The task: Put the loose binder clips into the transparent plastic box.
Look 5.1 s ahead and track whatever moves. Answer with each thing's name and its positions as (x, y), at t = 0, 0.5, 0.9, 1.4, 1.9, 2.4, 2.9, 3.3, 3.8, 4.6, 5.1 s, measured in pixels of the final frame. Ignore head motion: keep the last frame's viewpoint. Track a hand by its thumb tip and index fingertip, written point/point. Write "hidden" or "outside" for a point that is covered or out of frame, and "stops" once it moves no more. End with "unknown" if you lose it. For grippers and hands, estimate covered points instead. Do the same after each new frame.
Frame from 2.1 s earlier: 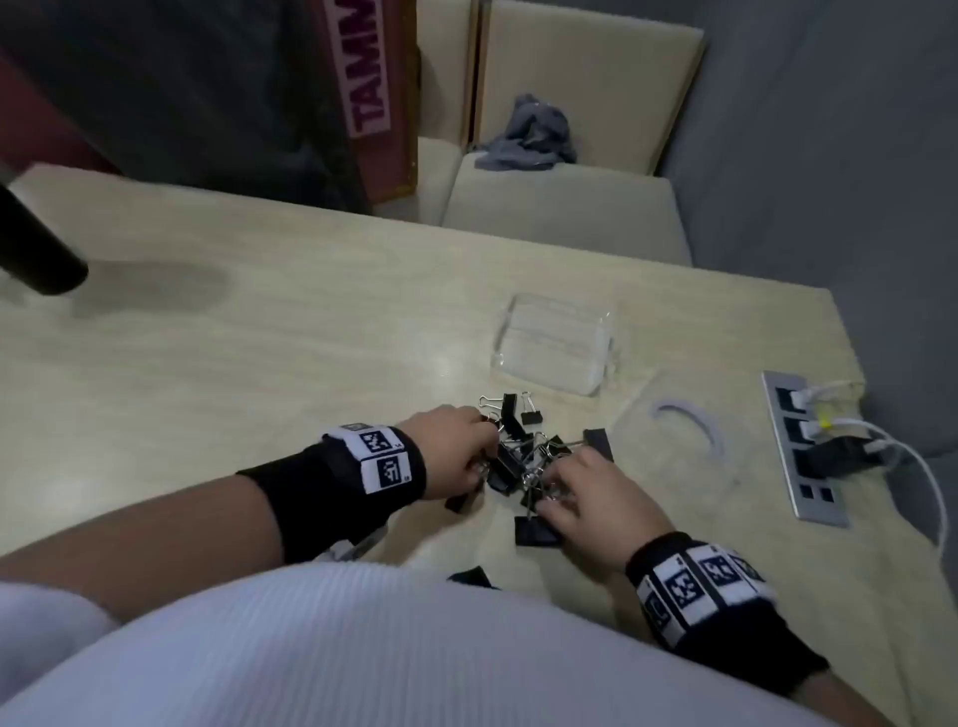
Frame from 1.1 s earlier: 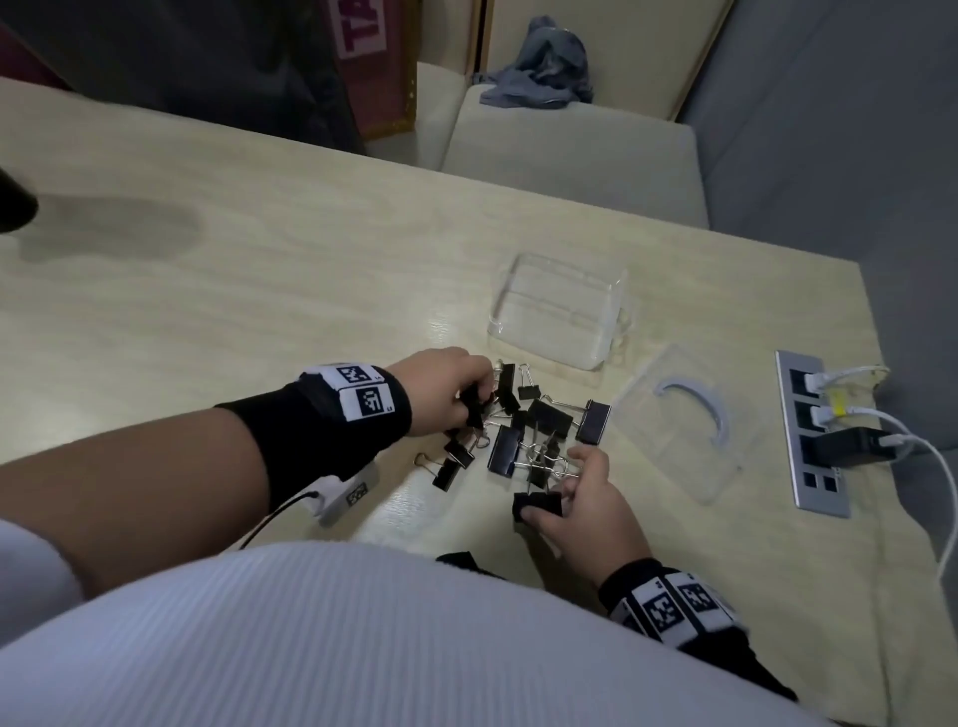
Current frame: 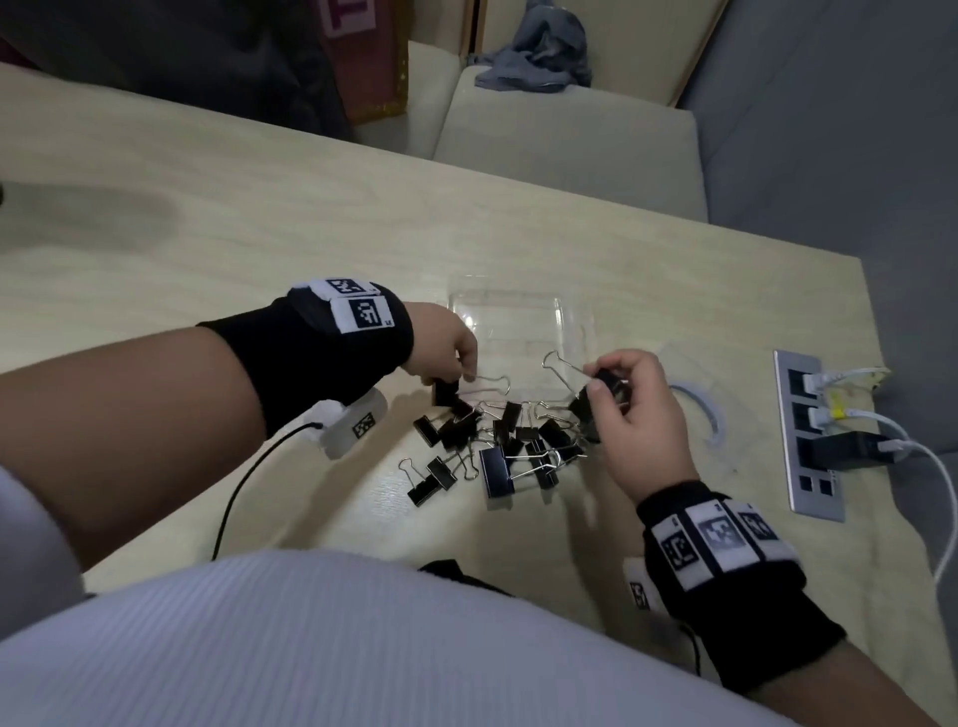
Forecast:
large black binder clip: (446, 393) (460, 379) (470, 369) (461, 357) stops
large black binder clip: (596, 397) (545, 359) (553, 363) stops
large black binder clip: (591, 422) (592, 422) (593, 421) (594, 446) (643, 389) (588, 358) (539, 355) (544, 367) stops
large black binder clip: (495, 472) (495, 472) (495, 472) (493, 495) (492, 449) (480, 381) (471, 366) (484, 358) (474, 358) (480, 359) (486, 367)
large black binder clip: (540, 462) (540, 462) (540, 462) (540, 462) (540, 462) (540, 462) (540, 462) (501, 441) (492, 441) (534, 352) (537, 351)
large black binder clip: (558, 439) (558, 439) (558, 439) (558, 439) (558, 439) (558, 439) (558, 439) hidden hidden hidden (584, 458)
left hand: (454, 367)/(470, 378) (463, 354)/(481, 341) (459, 364)/(472, 350) (483, 516)/(509, 468) (506, 467)/(515, 430) (500, 362)/(493, 379) (488, 349)/(482, 366) (497, 379)/(498, 340) (474, 386)/(485, 344) (463, 396)/(489, 356) (469, 423)/(481, 398)
right hand: (595, 380)/(596, 366) (567, 355)/(567, 325) (613, 426)/(591, 407) (590, 460)/(589, 427) (628, 401)/(637, 380) (578, 360)/(581, 345) (542, 366)/(532, 353) (505, 457)/(494, 426) (511, 463)/(502, 446) (538, 383)/(542, 350) (560, 471)/(586, 438)

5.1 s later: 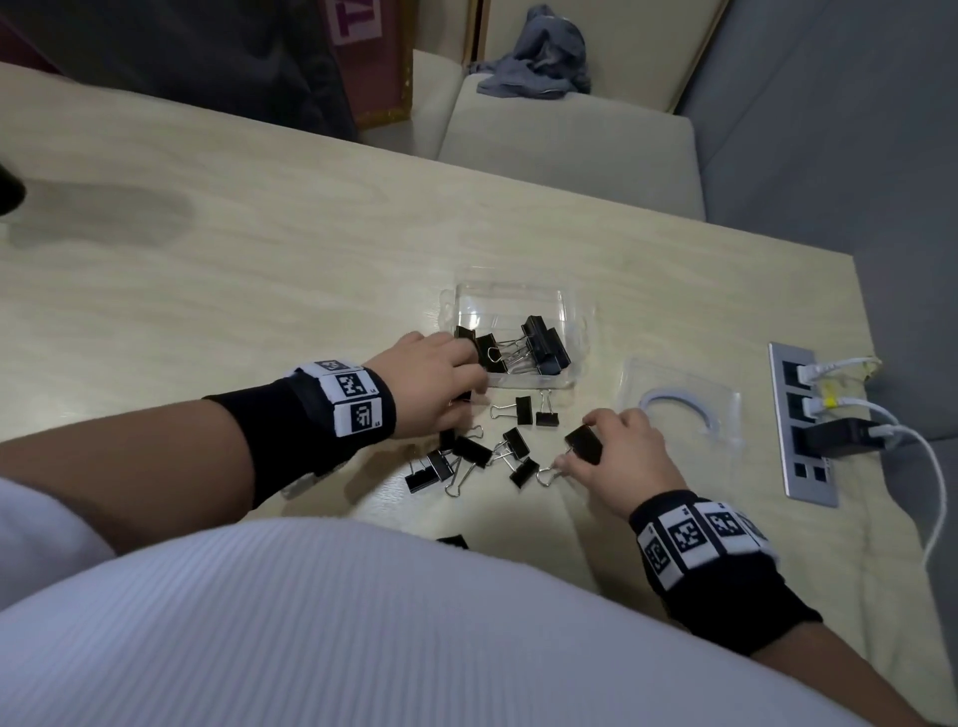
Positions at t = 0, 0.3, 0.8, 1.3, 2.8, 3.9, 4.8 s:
large black binder clip: (584, 444) (577, 449) (593, 409) (576, 359) (499, 357) stops
large black binder clip: (472, 451) (474, 453) (487, 431) (477, 329) (472, 320) (479, 331) (479, 331)
small black binder clip: (524, 411) (524, 411) (524, 411) (524, 411) hidden (521, 411) (535, 383)
small black binder clip: hidden hidden hidden hidden hidden (404, 378) (480, 285)
left hand: (473, 407)/(484, 384) (452, 477)/(482, 435) (486, 444)/(475, 415) (486, 332)/(453, 320) (498, 326)/(455, 312) (411, 386)/(397, 377) (452, 280)/(465, 259)
right hand: (560, 455)/(586, 424) (573, 457)/(577, 428) (576, 412)/(592, 389) (567, 365)/(567, 331) (517, 356)/(493, 338) (543, 440)/(525, 396) (534, 404)/(524, 399)

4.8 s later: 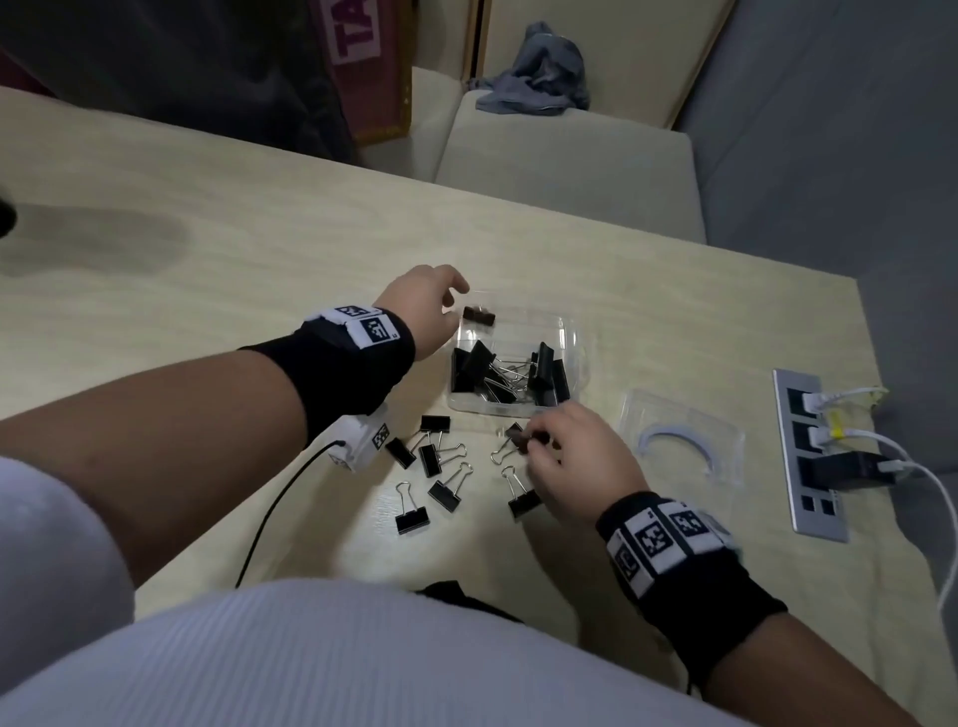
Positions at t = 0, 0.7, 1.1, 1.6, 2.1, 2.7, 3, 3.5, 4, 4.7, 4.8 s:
transparent plastic box: (513, 357) (513, 357) (513, 357) (513, 357) (513, 357) (510, 359) (513, 373) (497, 395) stops
small black binder clip: (400, 451) (400, 451) (400, 451) (400, 451) (420, 450) (487, 358) stops
small black binder clip: (524, 504) (524, 504) (524, 504) (524, 504) (524, 504) (524, 504) (524, 504) (524, 504) (527, 532) (532, 489) (545, 444)
small black binder clip: (536, 438) (520, 347) stops
small black binder clip: (547, 464) (547, 464) (541, 468) (536, 478) (533, 452) (505, 351) stops
small black binder clip: (479, 315) (474, 313) (474, 313) (474, 313) (474, 313) (478, 321) (479, 324) (465, 344) (449, 366) stops
left hand: (450, 310)/(464, 288) (462, 371)/(463, 340) (495, 367)/(504, 320) (413, 428)/(423, 414) (416, 456)/(423, 436) (487, 316)/(489, 305) (458, 317)/(494, 311) (465, 355)/(463, 342) (463, 452)/(459, 437) (447, 520)/(442, 501) (446, 521)/(446, 504)
right hand: (534, 439)/(524, 433) (542, 420)/(540, 426) (536, 479)/(537, 446) (533, 478)/(537, 465) (522, 453)/(521, 442) (535, 339)/(545, 329) (541, 390)/(539, 359) (525, 416)/(524, 383) (523, 492)/(522, 486) (517, 497)/(521, 492) (524, 455)/(531, 452)

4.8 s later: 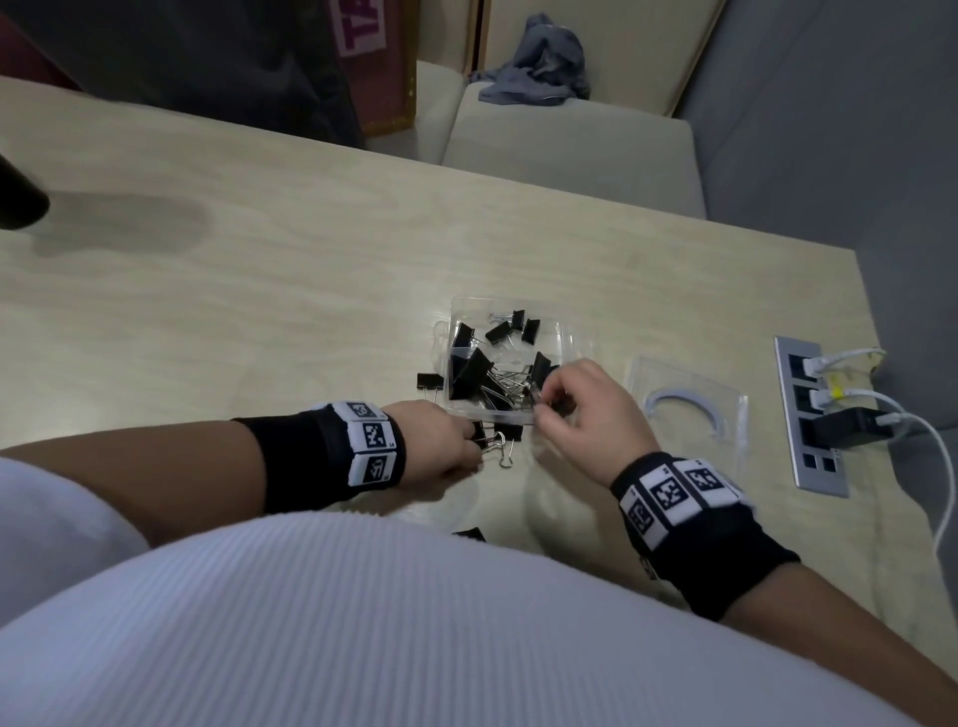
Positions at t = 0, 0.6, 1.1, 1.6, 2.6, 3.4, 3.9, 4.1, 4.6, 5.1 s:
small black binder clip: (464, 449) (464, 449) (464, 449) (464, 449) (501, 463) (545, 287) hidden hidden hidden hidden
small black binder clip: (469, 409) (469, 409) (469, 409) (469, 409) hidden (577, 290) hidden hidden hidden hidden
small black binder clip: (430, 381) (430, 381) (434, 436) (473, 341) hidden hidden hidden hidden hidden hidden
small black binder clip: (509, 432) (509, 432) (516, 428) (522, 424) (548, 330) hidden hidden hidden hidden hidden
small black binder clip: (557, 400) (534, 379) (549, 347) hidden hidden hidden hidden hidden hidden hidden
left hand: (465, 477)/(463, 463) (478, 369)/(483, 369) (438, 431)/(441, 416) (484, 359)/(468, 337) (448, 418)/(423, 402) (414, 355)/(396, 348) (482, 299)/(492, 283) (496, 337)/(503, 320) (493, 386)/(496, 327) (486, 382)/(481, 319)
right hand: (538, 410)/(544, 407) (536, 381)/(531, 372) (525, 462)/(498, 427) (513, 434)/(513, 404) (529, 463)/(502, 449) (557, 295)/(551, 286) (567, 305)/(561, 291) (570, 313)/(562, 298) (542, 384)/(555, 339) (557, 366)/(554, 344)

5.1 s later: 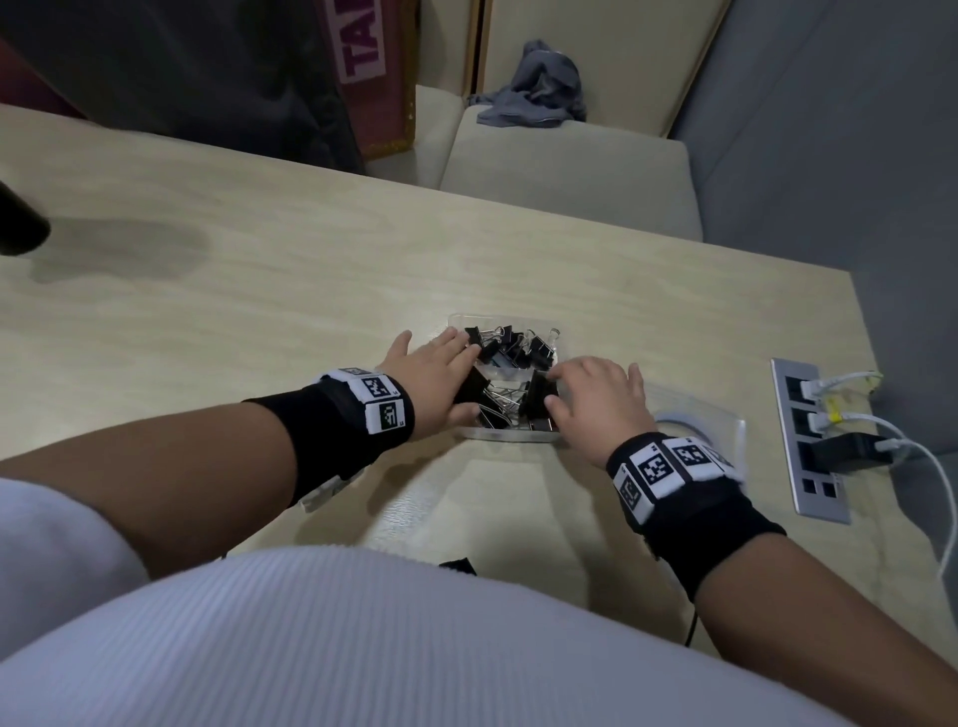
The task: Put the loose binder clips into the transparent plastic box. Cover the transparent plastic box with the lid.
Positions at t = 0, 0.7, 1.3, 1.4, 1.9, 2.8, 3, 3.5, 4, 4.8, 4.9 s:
transparent lid with handle: (689, 445) (689, 445) (674, 454) (671, 455) (654, 454) (591, 302) (522, 338) (503, 369) (507, 373) stops
left hand: (480, 407)/(475, 343) (477, 415)/(471, 349) (489, 465)/(497, 385) (488, 464)/(495, 385) (517, 454)/(537, 385) (503, 345)/(492, 300) (478, 335)/(455, 311) (455, 369)/(433, 347) (457, 367)/(437, 344) (460, 354)/(446, 339) (465, 348)/(451, 336)
right hand: (551, 391)/(548, 368) (536, 367)/(528, 343) (596, 460)/(651, 425) (606, 463)/(647, 430) (682, 471)/(719, 462) (676, 301)/(685, 283) (599, 334)/(601, 313) (584, 376)/(567, 350) (590, 383)/(575, 360) (585, 386)/(587, 354) (583, 384)/(585, 353)

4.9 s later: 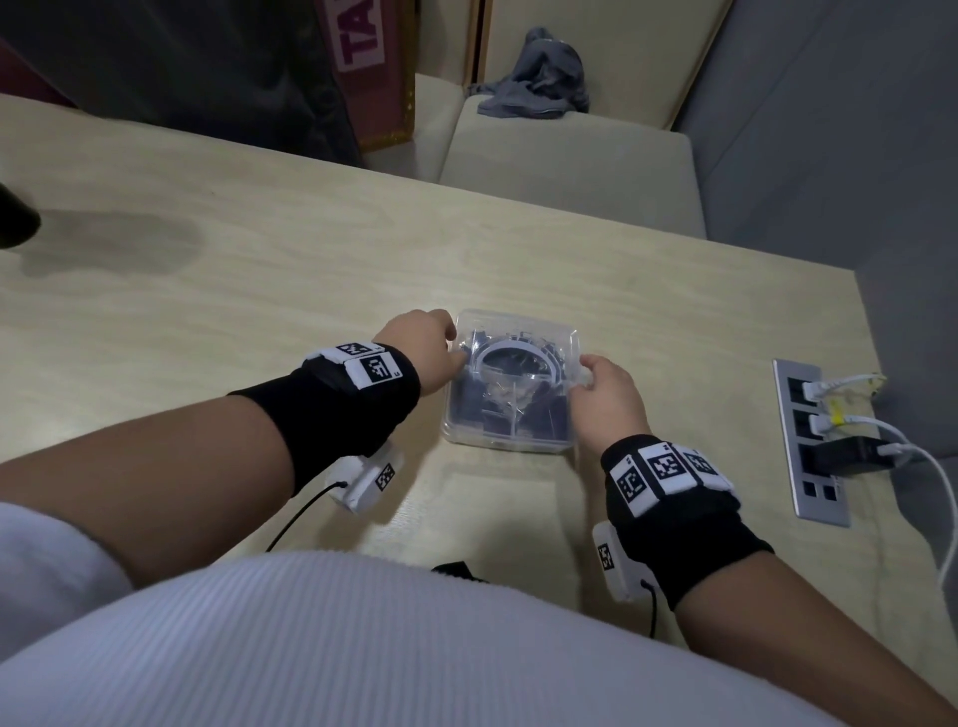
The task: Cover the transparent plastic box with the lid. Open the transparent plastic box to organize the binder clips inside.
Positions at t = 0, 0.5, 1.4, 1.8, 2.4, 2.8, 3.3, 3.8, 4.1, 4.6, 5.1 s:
transparent lid with handle: (513, 378) (499, 362) (465, 312) (459, 308) (444, 304) (446, 306) (451, 307) (463, 312) (459, 311) stops
left hand: (464, 348)/(450, 336) (456, 313)/(460, 326) (397, 279)/(411, 292) (392, 271)/(405, 288) (378, 284)/(393, 287) (380, 285)/(394, 286) (387, 287)/(400, 287) (400, 287)/(405, 280) (397, 286)/(404, 280) (394, 287)/(399, 279) (390, 289)/(395, 282)
right hand: (583, 386)/(586, 354) (608, 383)/(599, 355) (521, 413)/(540, 390) (520, 400)/(524, 366) (510, 394)/(510, 351) (511, 406)/(516, 369) (545, 408)/(529, 391) (518, 408)/(537, 396) (529, 404)/(531, 393) (527, 393)/(526, 384) (525, 392)/(527, 381)

